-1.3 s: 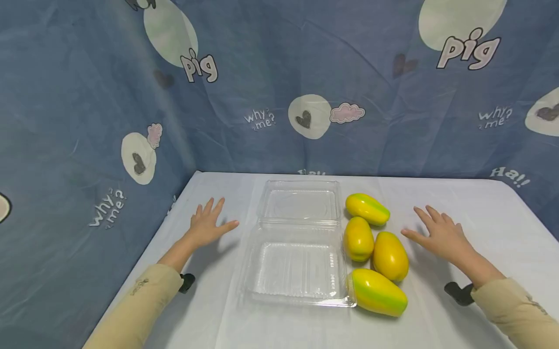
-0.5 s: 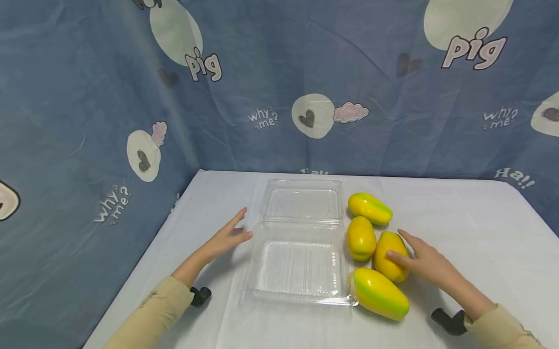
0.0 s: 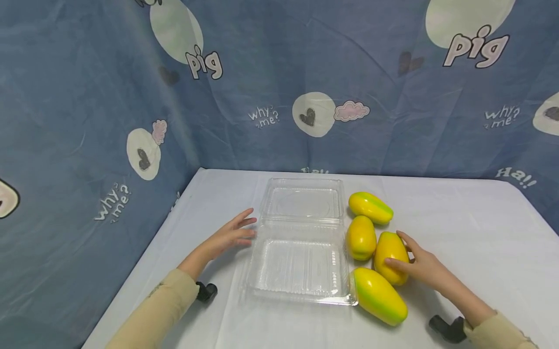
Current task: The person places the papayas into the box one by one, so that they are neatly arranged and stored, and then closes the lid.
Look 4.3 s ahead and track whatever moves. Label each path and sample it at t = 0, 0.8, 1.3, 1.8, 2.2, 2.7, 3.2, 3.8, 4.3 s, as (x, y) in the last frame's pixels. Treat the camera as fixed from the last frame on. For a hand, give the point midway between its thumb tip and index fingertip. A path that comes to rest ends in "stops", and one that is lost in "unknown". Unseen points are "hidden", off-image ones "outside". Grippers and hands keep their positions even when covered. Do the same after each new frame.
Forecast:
yellow papaya: (391, 258) (396, 258) (394, 244) (376, 229) (354, 221) (325, 216) (302, 217) (285, 226) (280, 234)
left hand: (246, 219) (252, 224) (252, 225) stops
right hand: (383, 244) (388, 245) (384, 233) (365, 218) (344, 212) (315, 208) (293, 210) (276, 222) (271, 232)

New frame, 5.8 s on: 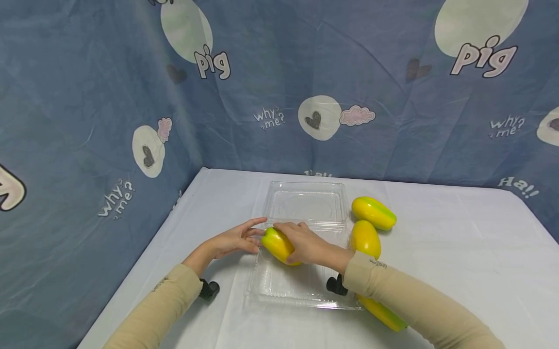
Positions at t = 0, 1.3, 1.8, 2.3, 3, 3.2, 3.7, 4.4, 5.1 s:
yellow-green papaya: (383, 314) (383, 314) (383, 314) (383, 314) (385, 299) (384, 297) (387, 291) (391, 286) (371, 269)
right hand: (271, 241) (279, 230) (322, 223) (361, 254) (373, 297) (378, 296) (379, 289) (382, 284) (362, 265)

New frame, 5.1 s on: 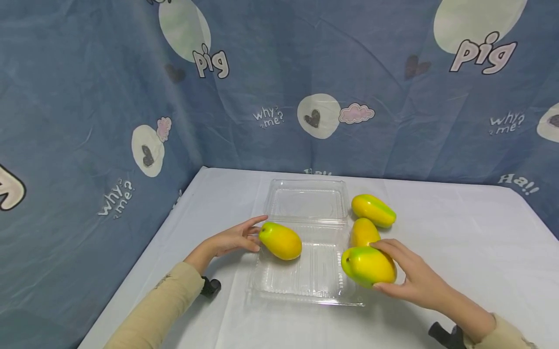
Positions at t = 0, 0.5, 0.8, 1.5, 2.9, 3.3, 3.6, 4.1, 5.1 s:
yellow-green papaya: (369, 267) (339, 259) (320, 259) (285, 264) (276, 271) stops
right hand: (361, 263) (333, 257) (312, 256) (279, 263) (269, 267) (270, 267) (280, 259) (325, 225) (357, 228)

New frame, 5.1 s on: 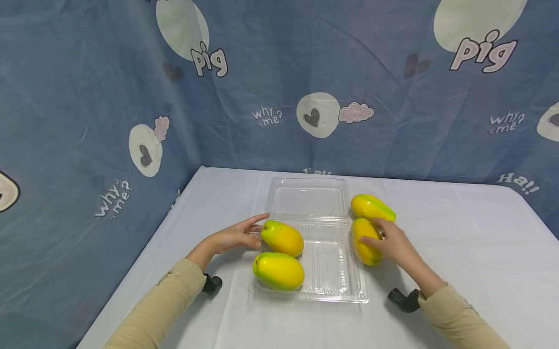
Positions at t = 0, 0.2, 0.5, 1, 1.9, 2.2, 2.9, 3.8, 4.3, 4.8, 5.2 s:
yellow papaya: (366, 241) (368, 243) (370, 244) (372, 245) (356, 223) (342, 225) (327, 238) stops
right hand: (357, 228) (358, 231) (363, 235) (366, 239) (352, 218) (339, 224) (321, 237) (318, 241) (329, 226) (353, 206) (355, 209)

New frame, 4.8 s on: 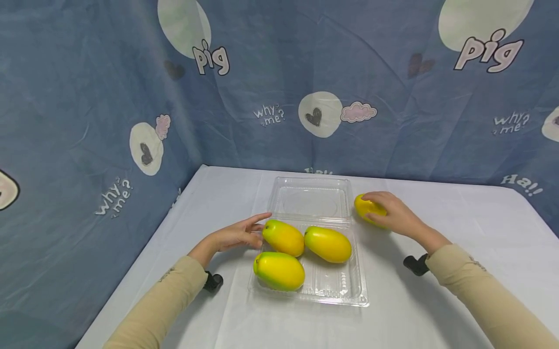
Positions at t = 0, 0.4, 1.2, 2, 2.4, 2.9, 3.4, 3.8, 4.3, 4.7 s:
yellow-green papaya: (371, 210) (373, 211) (379, 202) (383, 196) (383, 200) (371, 221) (353, 246) (338, 260) (327, 271) (326, 274)
right hand: (355, 207) (357, 209) (375, 202) (377, 197) (377, 200) (365, 220) (347, 245) (333, 258) (320, 269) (320, 273)

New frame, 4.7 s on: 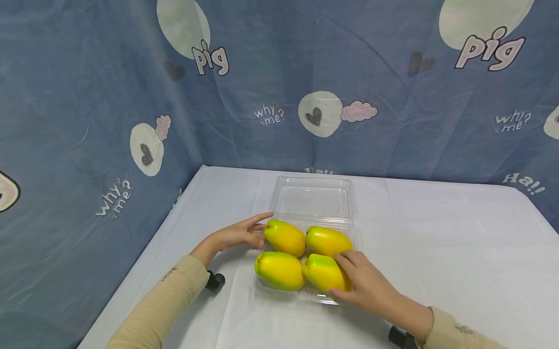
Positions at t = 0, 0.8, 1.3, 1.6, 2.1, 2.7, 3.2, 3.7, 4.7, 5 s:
clear plastic box's hinged lid: (314, 199) (314, 199) (314, 199) (314, 199) (314, 199) (313, 199) (314, 185) (315, 180) (312, 207) (310, 231)
left hand: (261, 227) (249, 220) (227, 212) (232, 212) (257, 206) (263, 205) (261, 198) (259, 182) (241, 204) (239, 227)
right hand: (320, 273) (343, 247) (369, 224) (366, 214) (347, 207) (344, 208) (348, 198) (352, 182) (364, 217) (366, 242)

